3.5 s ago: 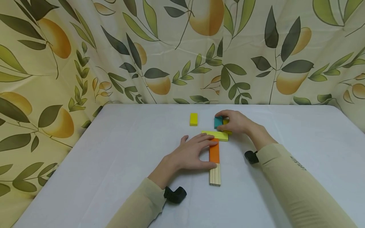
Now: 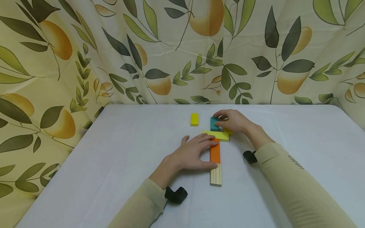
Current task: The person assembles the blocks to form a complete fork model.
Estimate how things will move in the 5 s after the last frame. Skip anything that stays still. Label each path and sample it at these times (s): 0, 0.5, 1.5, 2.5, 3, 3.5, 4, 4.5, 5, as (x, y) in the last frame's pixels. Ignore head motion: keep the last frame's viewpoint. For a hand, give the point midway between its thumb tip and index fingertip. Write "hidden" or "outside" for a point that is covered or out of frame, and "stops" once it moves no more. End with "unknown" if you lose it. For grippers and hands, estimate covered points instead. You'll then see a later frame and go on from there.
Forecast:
right hand: (220, 121) (220, 121) (220, 123) (220, 123) (226, 120) (232, 121) (230, 125) (226, 128) (221, 131)

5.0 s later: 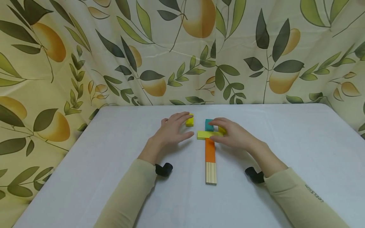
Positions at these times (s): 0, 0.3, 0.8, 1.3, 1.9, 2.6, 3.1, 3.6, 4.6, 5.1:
short yellow block: (190, 120) (190, 120) (190, 120) (189, 120) (189, 120) (189, 120) (191, 121) (192, 122) (197, 124) (197, 125)
right hand: (216, 131) (215, 133) (215, 138) (215, 140) unknown

